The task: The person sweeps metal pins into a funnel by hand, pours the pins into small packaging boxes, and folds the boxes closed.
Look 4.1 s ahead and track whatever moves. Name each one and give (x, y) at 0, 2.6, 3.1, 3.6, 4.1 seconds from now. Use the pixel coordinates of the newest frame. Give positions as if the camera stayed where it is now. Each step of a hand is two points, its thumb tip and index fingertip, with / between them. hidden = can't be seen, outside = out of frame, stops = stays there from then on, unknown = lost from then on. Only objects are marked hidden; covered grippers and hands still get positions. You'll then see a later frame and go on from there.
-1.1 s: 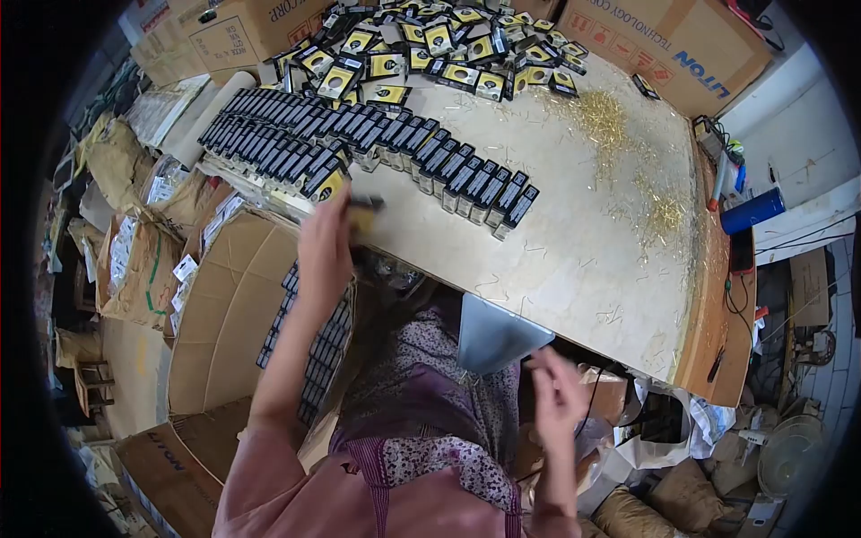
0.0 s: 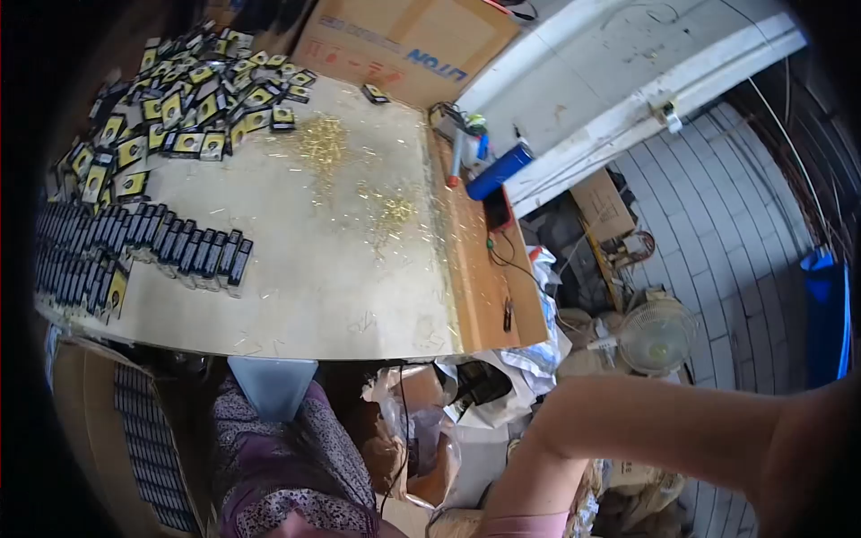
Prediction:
gold metal pins: (320, 140) (320, 140) (320, 140) (320, 134) (320, 195)

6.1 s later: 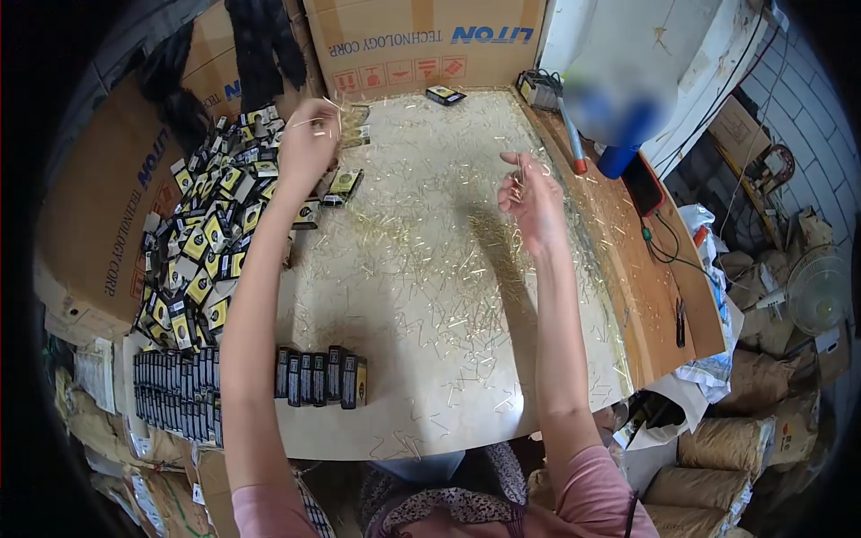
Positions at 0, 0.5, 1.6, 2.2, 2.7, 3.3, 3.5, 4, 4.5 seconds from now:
gold metal pins: (437, 208) (440, 221) (458, 199) (432, 255) (440, 265) (427, 293) stops
small black and yellow box: (270, 253) (270, 253) (270, 253) (270, 255) (281, 352) (335, 510) (369, 518) (385, 520) (435, 506)
left hand: (331, 117)/(330, 111) (363, 128)/(362, 104) (441, 195)/(457, 179) (269, 266)/(277, 237) (261, 345)/(261, 344) (323, 498)/(320, 470) (352, 504)/(360, 488) (386, 518)/(382, 493) (432, 505)/(431, 487)
right hand: (525, 157)/(503, 159) (520, 165)/(512, 163) (443, 215)/(448, 184) (451, 296)/(431, 251) (467, 338)/(471, 296) (447, 373)/(457, 332) (401, 406)/(411, 359) (409, 440)/(407, 402) (404, 464)/(401, 425)

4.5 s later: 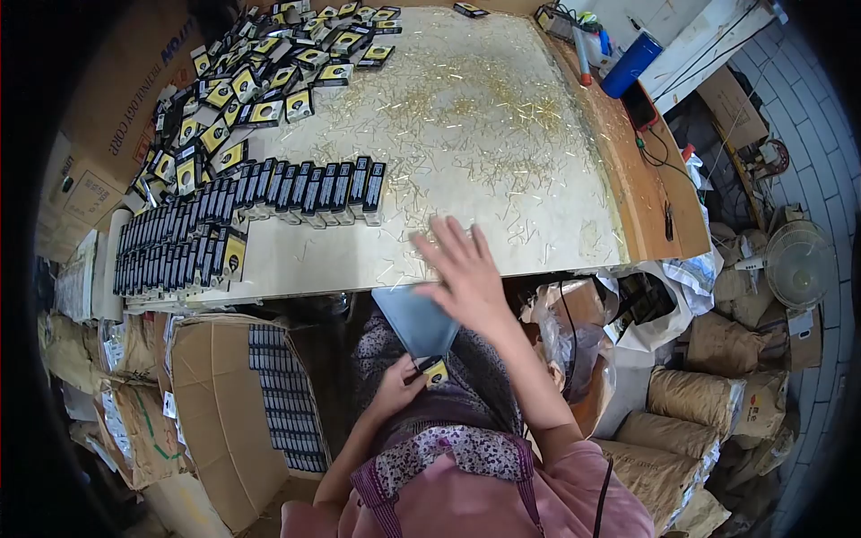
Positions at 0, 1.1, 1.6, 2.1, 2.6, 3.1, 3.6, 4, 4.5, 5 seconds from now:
small black and yellow box: (432, 373) (430, 383) (431, 383) (430, 383) (433, 389) (438, 390) (442, 392) stops
left hand: (427, 376)/(426, 354) (418, 362)/(421, 357) (419, 363)/(422, 356) (422, 388)/(425, 371) (424, 398)/(423, 370) (428, 397)/(427, 378) (431, 393)/(434, 375) (422, 396)/(422, 376) (431, 396)/(435, 380) (430, 396)/(434, 381)
right hand: (416, 287)/(422, 233) (446, 377)/(442, 363) (433, 334)/(420, 317) (441, 391)/(439, 371) (444, 386)/(438, 370) (441, 370)/(440, 365) (445, 369)/(442, 366) (442, 375)/(441, 372) (455, 376)/(451, 372) (458, 388)/(451, 379)

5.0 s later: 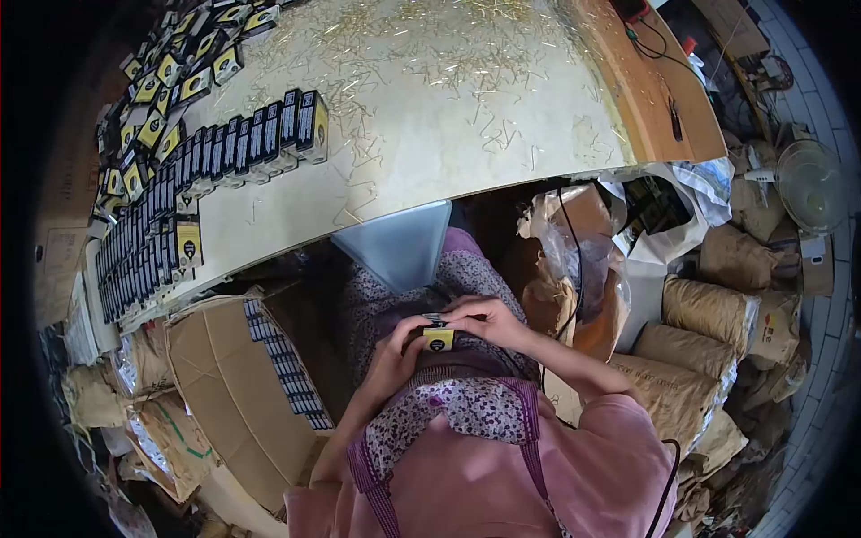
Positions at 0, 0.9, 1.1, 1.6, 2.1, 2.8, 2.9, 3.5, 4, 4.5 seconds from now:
small black and yellow box: (437, 338) (196, 228) stops
small pink clip: hidden hidden hidden hidden hidden (557, 375) (557, 375) (554, 377) (544, 376) (563, 343)
black cable: (579, 282) (570, 327) (568, 335) (571, 349) (565, 347) (556, 325) (559, 327) (545, 320) (551, 320) (582, 301)
left hand: (423, 340)/(425, 322) (234, 253)/(217, 226) (323, 286)/(326, 267) (523, 340)/(528, 337) (556, 360)/(553, 361) (547, 333)/(543, 338) (549, 343)/(544, 347) (534, 337)/(533, 327) (534, 335)/(530, 334) (557, 338)/(572, 326)
right hand: (453, 326)/(443, 317) (514, 319)/(514, 325) (551, 377)/(564, 379) (557, 412)/(574, 423) (556, 411)/(568, 418) (563, 378)/(570, 387) (562, 381)/(573, 388) (559, 382)/(571, 388) (550, 384)/(554, 390) (568, 350)/(565, 358)

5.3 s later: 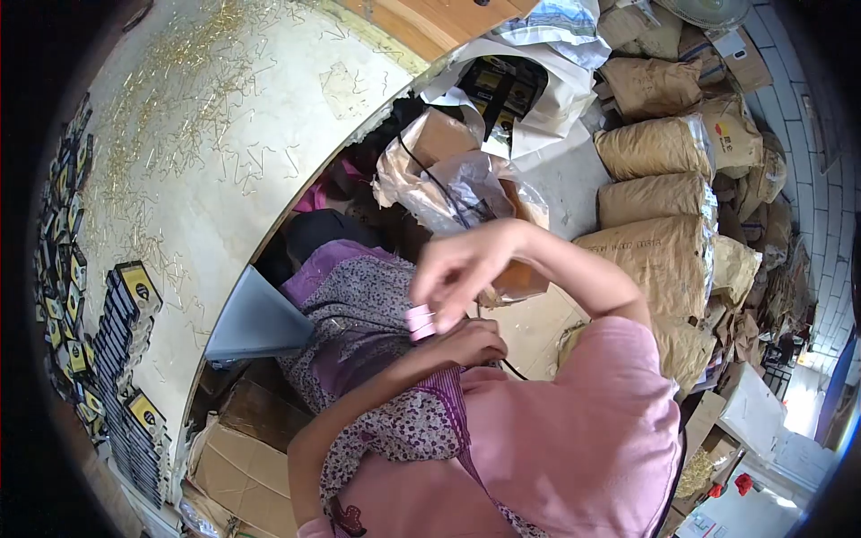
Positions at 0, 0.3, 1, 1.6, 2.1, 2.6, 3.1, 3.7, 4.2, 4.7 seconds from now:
small pink clip: (421, 321) (357, 412) (270, 260) (278, 305) (412, 193) hidden hidden hidden (512, 334) (517, 364)
black cable: (478, 309) (483, 312) (454, 318) (426, 338) (454, 296) (464, 309) (461, 309) (450, 307) (448, 298) (450, 284)
left hand: (495, 357)/(503, 357) (519, 360)/(526, 355) (599, 484)/(651, 466) outside (500, 373)/(501, 370) (538, 372)/(552, 320) (517, 401)/(525, 394) (491, 381)/(496, 376) (470, 365)/(466, 359) (479, 346)/(477, 340)
right hand: (448, 335)/(442, 332) (391, 421)/(381, 393) (287, 282)/(297, 298) (290, 319)/(301, 328) (411, 219)/(402, 215) (680, 530)/outside (744, 514)/outside (664, 473)/(637, 454) (518, 340)/(523, 347) (528, 369)/(542, 369)

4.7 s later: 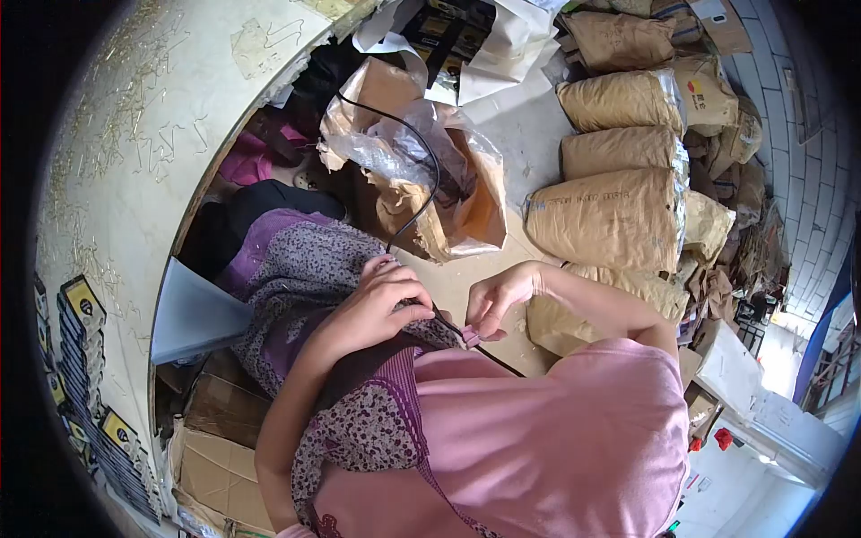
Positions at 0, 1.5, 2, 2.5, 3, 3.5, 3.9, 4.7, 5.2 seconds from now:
small pink clip: (472, 335) (456, 340) (450, 332) (447, 332) (447, 331) (446, 330) (442, 337) (451, 341) (463, 340)
black cable: (390, 249) (389, 268) (386, 262) (384, 262) (385, 264) (384, 264) (385, 261) (394, 261) (402, 264)
left hand: (428, 316)/(425, 310) (407, 373)/(437, 360) (418, 350)/(427, 346) (406, 346)/(430, 336) (400, 363)/(416, 354) (432, 351)/(430, 344) (434, 340)/(433, 331) (434, 344)/(431, 339) (424, 347)/(421, 337)
right hand: (484, 340)/(502, 338) (463, 347)/(474, 354) (460, 343)/(468, 347) (457, 342)/(459, 348) (459, 342)/(460, 347) (459, 341)/(455, 346) (454, 345)/(456, 348) (465, 350)/(477, 343) (467, 346)/(496, 341)

